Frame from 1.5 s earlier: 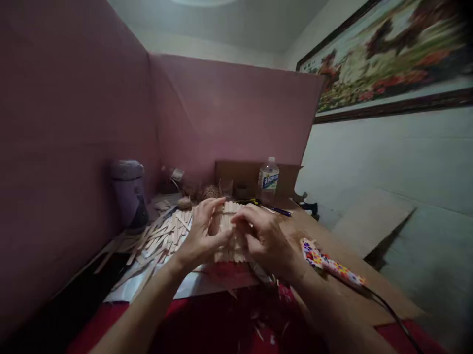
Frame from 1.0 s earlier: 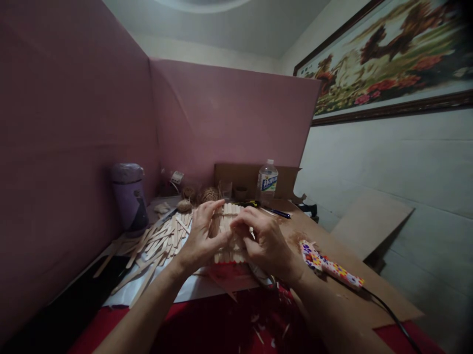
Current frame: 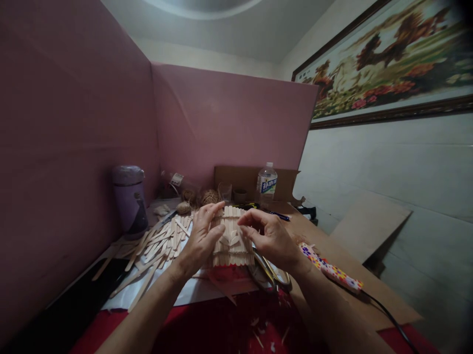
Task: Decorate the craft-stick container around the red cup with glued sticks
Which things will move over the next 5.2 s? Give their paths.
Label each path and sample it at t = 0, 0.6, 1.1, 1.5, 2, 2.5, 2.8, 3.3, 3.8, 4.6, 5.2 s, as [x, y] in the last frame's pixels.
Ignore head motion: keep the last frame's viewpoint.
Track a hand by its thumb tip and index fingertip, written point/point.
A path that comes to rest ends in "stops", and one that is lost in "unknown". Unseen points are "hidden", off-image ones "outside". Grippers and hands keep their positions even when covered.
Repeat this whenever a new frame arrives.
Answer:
floral-patterned hot glue gun: [326, 267] [326, 267] [326, 267] [326, 267] [326, 267] [325, 264] [323, 262] [341, 236] [272, 255] [260, 256] [260, 258]
small cut wooden sliver: [240, 233] [239, 234] [238, 234] [269, 214] [280, 235] [289, 253] [289, 253] [289, 253] hidden hidden hidden
right hand: [243, 227]/[239, 229] [244, 230]/[238, 235] [244, 227]/[240, 233] [273, 212]/[272, 217] [297, 248]/[295, 252] [331, 275]/[319, 252] [321, 270]/[311, 261] [337, 257]/[332, 260] [274, 262]/[295, 279] [270, 266]/[286, 278] [271, 269]/[290, 280]

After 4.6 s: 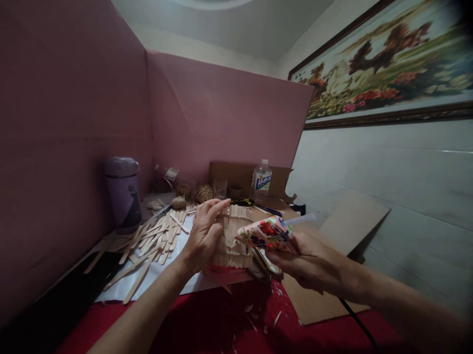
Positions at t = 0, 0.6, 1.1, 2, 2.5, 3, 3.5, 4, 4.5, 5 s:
right hand: [266, 254]/[280, 266] [267, 257]/[284, 267] [268, 262]/[283, 269] [268, 253]/[273, 266] [265, 246]/[285, 265] [266, 253]/[281, 268] [266, 254]/[278, 267] [265, 253]/[272, 265] [266, 253]/[274, 266] [299, 237]/[290, 231]

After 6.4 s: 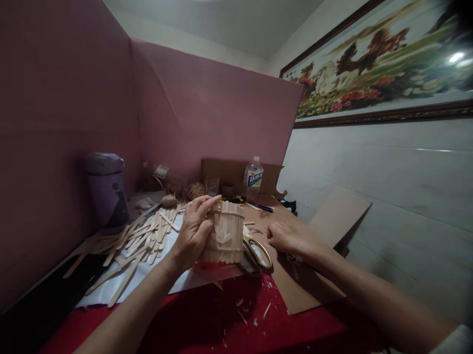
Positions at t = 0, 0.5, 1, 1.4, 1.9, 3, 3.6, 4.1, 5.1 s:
craft-stick container with red cup inside: [222, 233] [222, 234] [222, 235] [221, 235] [222, 235] [222, 234] [222, 233] [221, 231] [210, 213]
small cut wooden sliver: [258, 225] [250, 215] [231, 224] [227, 228] [227, 232] [225, 231] [226, 230] [223, 227] hidden
left hand: [208, 219]/[221, 199] [208, 219]/[220, 199] [208, 219]/[221, 199] [209, 220]/[222, 199] [209, 220]/[222, 200] [208, 219]/[221, 199] [208, 219]/[220, 200] [206, 213]/[209, 190] [196, 195]/[189, 187]
right hand: [272, 239]/[270, 242] [252, 214]/[251, 217] [237, 222]/[236, 228] [235, 224]/[232, 231] [236, 229]/[230, 232] [236, 242]/[224, 234] [239, 240]/[226, 232] [248, 233]/[235, 220] [220, 207]/[229, 191]

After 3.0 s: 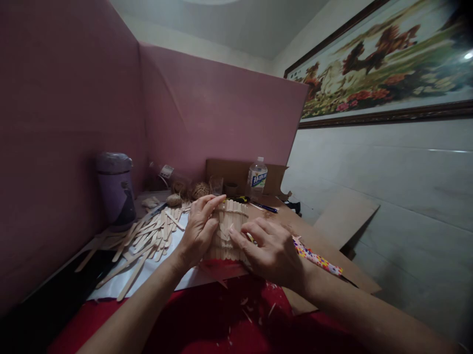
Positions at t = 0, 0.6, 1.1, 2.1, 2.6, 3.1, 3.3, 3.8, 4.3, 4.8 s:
craft-stick container with red cup inside: [227, 232] [227, 232] [226, 230] [215, 212] stops
left hand: [213, 218]/[226, 198] [214, 217]/[225, 199] [211, 211]/[215, 189] [202, 194]/[194, 186] [203, 201]/[193, 191] [213, 211]/[194, 194] stops
right hand: [241, 241]/[229, 233] [244, 238]/[231, 230] [253, 231]/[240, 219] [225, 206]/[233, 191] [229, 212]/[236, 195] [232, 212]/[239, 197] [232, 212]/[239, 197] [229, 214]/[241, 197] stops

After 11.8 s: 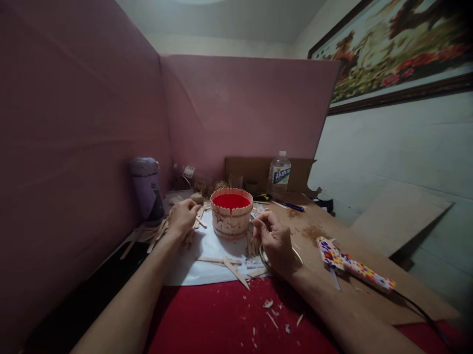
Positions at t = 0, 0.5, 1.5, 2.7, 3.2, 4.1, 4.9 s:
wooden craft stick: hidden hidden hidden hidden [265, 207] [273, 201] [268, 210]
left hand: [199, 207]/[199, 212] [198, 224]/[205, 226] unknown
right hand: [255, 219]/[255, 230] [271, 205]/[265, 215] [272, 223]/[265, 224] [274, 225]/[269, 225] [271, 208]/[267, 211] [271, 206]/[272, 204] [266, 210]/[267, 212]

